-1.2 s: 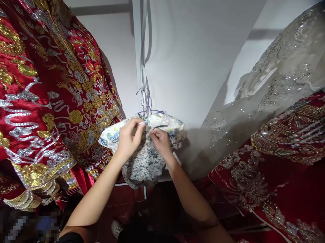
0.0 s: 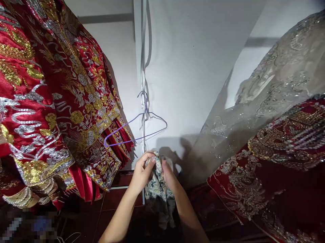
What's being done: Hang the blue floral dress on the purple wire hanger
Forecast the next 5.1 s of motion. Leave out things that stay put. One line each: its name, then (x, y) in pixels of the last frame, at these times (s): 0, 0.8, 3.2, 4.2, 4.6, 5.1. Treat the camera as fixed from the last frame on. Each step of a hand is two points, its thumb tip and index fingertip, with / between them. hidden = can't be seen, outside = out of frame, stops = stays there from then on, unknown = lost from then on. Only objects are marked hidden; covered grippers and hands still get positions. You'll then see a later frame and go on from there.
blue floral dress: (158, 184) (135, 172) (142, 181) (144, 152) (150, 160) (148, 155)
purple wire hanger: (141, 126) (141, 126) (118, 141) (138, 107) (138, 116) (126, 121)
left hand: (155, 160)/(157, 161) (112, 165)/(114, 162) (130, 141)/(139, 144) (126, 145)/(130, 138) (148, 155)/(150, 151) (149, 164)/(147, 170)
right hand: (156, 164)/(149, 161) (152, 138)/(153, 139) (167, 199)/(155, 181) (175, 108)/(172, 112) (179, 118)/(175, 121) (176, 147)/(179, 143)

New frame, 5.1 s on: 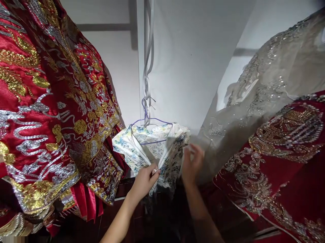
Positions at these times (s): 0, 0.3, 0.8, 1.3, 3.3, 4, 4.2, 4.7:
blue floral dress: (157, 161) (151, 158) (152, 163) (150, 166) (148, 171) (151, 202) (157, 221) (146, 181)
left hand: (160, 170)/(159, 177) (159, 171)/(164, 173) (158, 173)/(159, 173) (144, 146)/(132, 144) (122, 143)/(118, 136) (143, 181)/(146, 172) (145, 194)/(155, 194) (142, 189)/(134, 193)
right hand: (185, 150)/(187, 146) (159, 178)/(159, 174) (160, 178)/(160, 179) (155, 175)/(156, 179) (183, 159)/(182, 156) (150, 177)/(150, 178) (151, 219)/(159, 217) (147, 151)/(142, 143)

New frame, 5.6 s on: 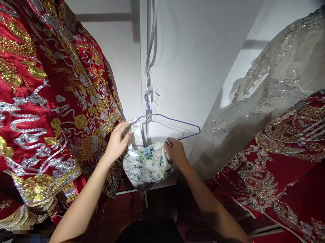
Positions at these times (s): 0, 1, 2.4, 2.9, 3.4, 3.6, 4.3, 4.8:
blue floral dress: (148, 165) (160, 158) (132, 199) (157, 163) (145, 156) (142, 158) (147, 161) (149, 151)
purple wire hanger: (160, 128) (150, 115) (146, 155) (161, 110) (149, 122) stops
left hand: (131, 132)/(133, 125) (130, 126)/(131, 128) (160, 139)/(171, 146) (132, 157)/(136, 152) (134, 163)/(131, 159) (136, 164)/(137, 162) (150, 179)/(150, 177) (151, 174)/(150, 175)
right hand: (166, 145)/(171, 148) (181, 128)/(178, 128) (154, 161)/(161, 142) (170, 124)/(179, 109) (155, 156)/(154, 159) (142, 169)/(141, 175) (150, 176)/(149, 186) (154, 125)/(151, 134)

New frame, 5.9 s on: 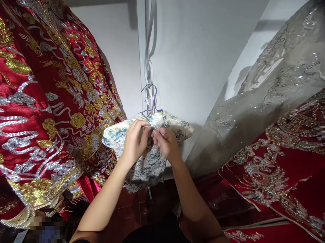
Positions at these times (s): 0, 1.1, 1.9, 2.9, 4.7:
blue floral dress: (148, 155) (167, 180) (142, 178) (179, 153) (167, 167)
left hand: (150, 127)/(151, 127) (161, 157)/(162, 157) (124, 178)/(119, 182) (142, 124)/(142, 123) (121, 129)/(122, 129)
right hand: (154, 131)/(153, 138) (165, 159)/(156, 161) (160, 139)/(159, 140) (202, 125)/(200, 122) (199, 121)/(193, 124)

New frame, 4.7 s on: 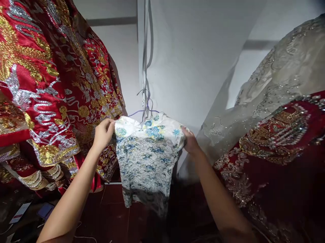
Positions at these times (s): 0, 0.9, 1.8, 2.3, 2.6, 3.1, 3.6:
blue floral dress: (147, 159) (153, 188) (147, 153) (153, 149) (154, 149) (148, 150) (140, 146)
purple wire hanger: (146, 112) (143, 148) (145, 128) (146, 119) (146, 119) (144, 118) (141, 117)
left hand: (114, 123)/(116, 123) (149, 159)/(156, 152) (138, 148)/(137, 145) (146, 144)/(144, 145) (147, 142)/(147, 147) (144, 146)/(143, 151) (144, 150)/(141, 158)
right hand: (181, 124)/(178, 127) (169, 182)/(162, 164) unknown

